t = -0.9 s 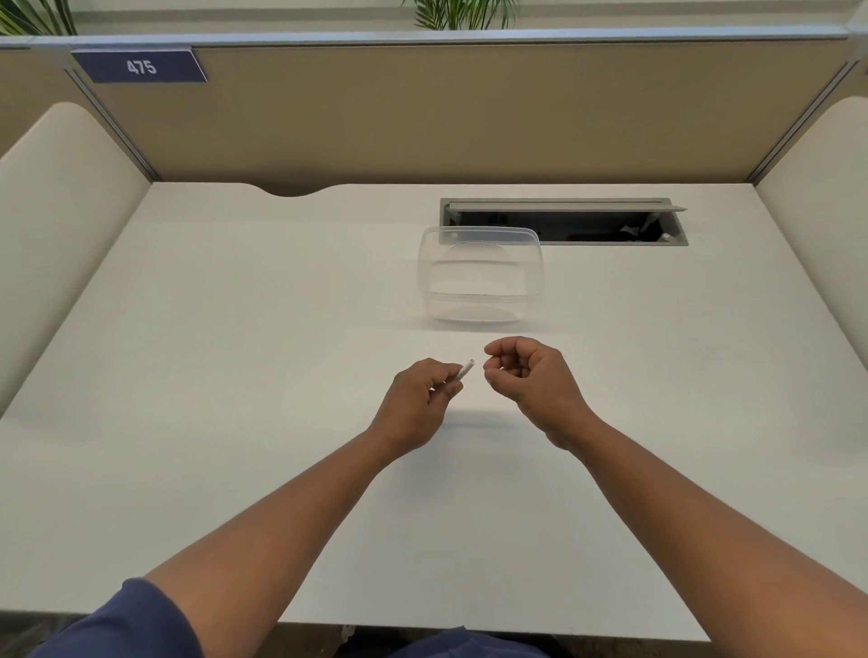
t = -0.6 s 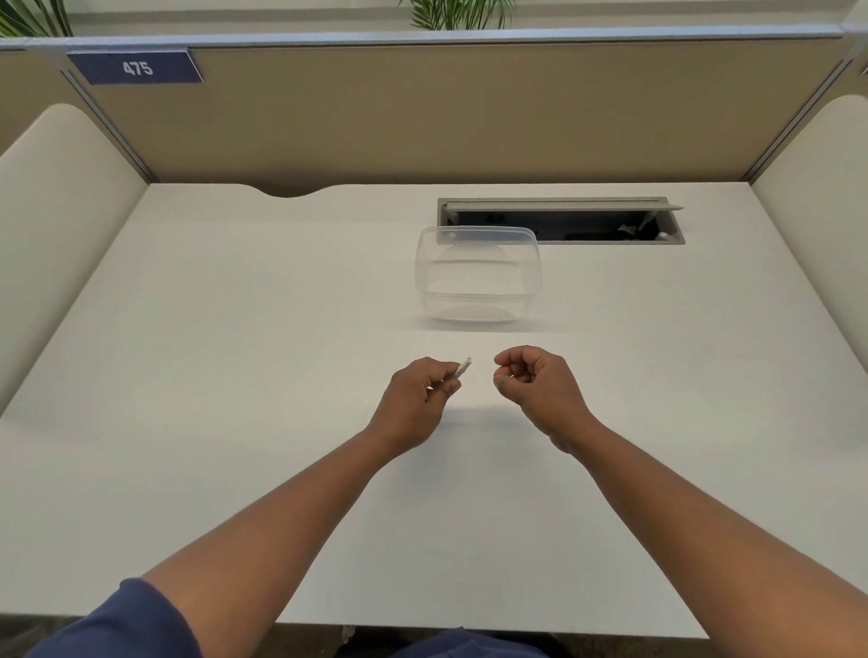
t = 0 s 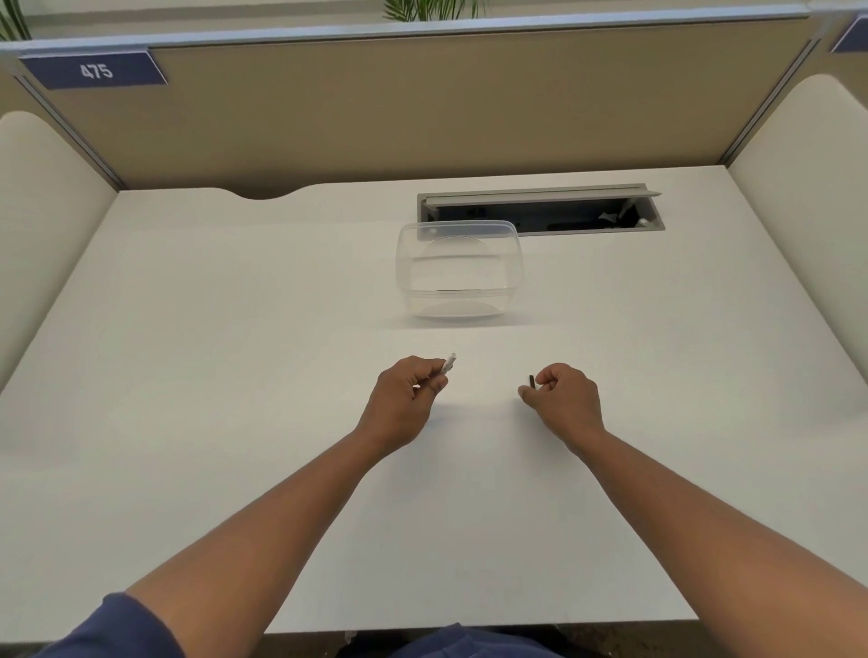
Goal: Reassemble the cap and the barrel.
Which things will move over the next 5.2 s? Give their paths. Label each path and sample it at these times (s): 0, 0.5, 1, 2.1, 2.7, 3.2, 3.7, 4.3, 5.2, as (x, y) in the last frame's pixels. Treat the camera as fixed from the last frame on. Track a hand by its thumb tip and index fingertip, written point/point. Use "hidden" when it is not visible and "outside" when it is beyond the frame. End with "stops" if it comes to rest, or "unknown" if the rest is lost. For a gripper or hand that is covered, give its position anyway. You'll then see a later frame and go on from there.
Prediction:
black pen cap: (532, 383) (529, 388) (495, 353) (485, 358) (488, 361) (488, 359) (488, 366) (487, 375) hidden
left hand: (438, 378)/(451, 368) (437, 374)/(450, 364) (439, 373)/(451, 363) (440, 374)/(456, 366) (446, 369)/(460, 371) (450, 365)/(462, 375) (453, 372)/(448, 389) (456, 378)/(459, 402) (456, 385)/(459, 407)
right hand: (525, 391)/(537, 388) (537, 404)/(538, 406) (508, 368)/(510, 365) (497, 356)/(487, 358) (487, 355)/(484, 371) (490, 364)/(482, 355) (489, 375)/(485, 388) (488, 381)/(481, 372) (486, 384)/(480, 393)

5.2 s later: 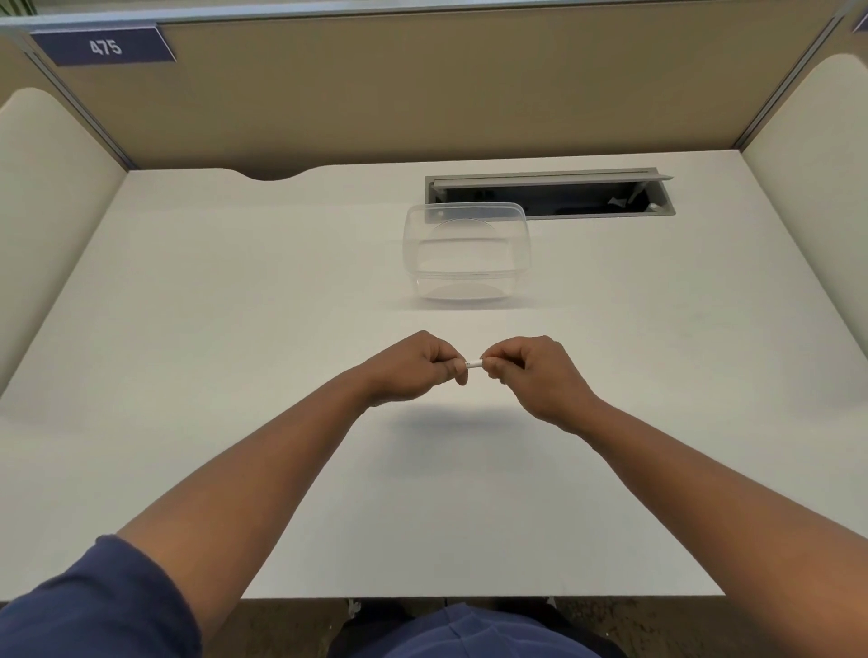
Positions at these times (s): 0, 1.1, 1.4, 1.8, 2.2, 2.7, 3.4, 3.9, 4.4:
white pen barrel: (437, 366) (436, 370) (442, 374) (444, 374) (445, 369) (449, 365) (468, 360) (467, 368) (467, 369)
black pen cap: hidden hidden (497, 365) hidden hidden hidden (521, 362) (515, 366) (516, 367)
left hand: (462, 363)/(464, 384) (463, 367)/(457, 385) (465, 367)/(466, 393) (471, 367)/(470, 390) (473, 369)/(463, 382) (468, 362)/(465, 372) (418, 364)/(429, 362) (417, 370)/(428, 367) (420, 374)/(430, 367)
right hand: (491, 362)/(485, 371) (499, 377)/(491, 389) (497, 368)/(489, 363) (502, 366)/(497, 375) (507, 379)/(499, 390) (502, 364)/(498, 364) (519, 366)/(514, 362) (514, 368)/(507, 368) (513, 371)/(509, 372)

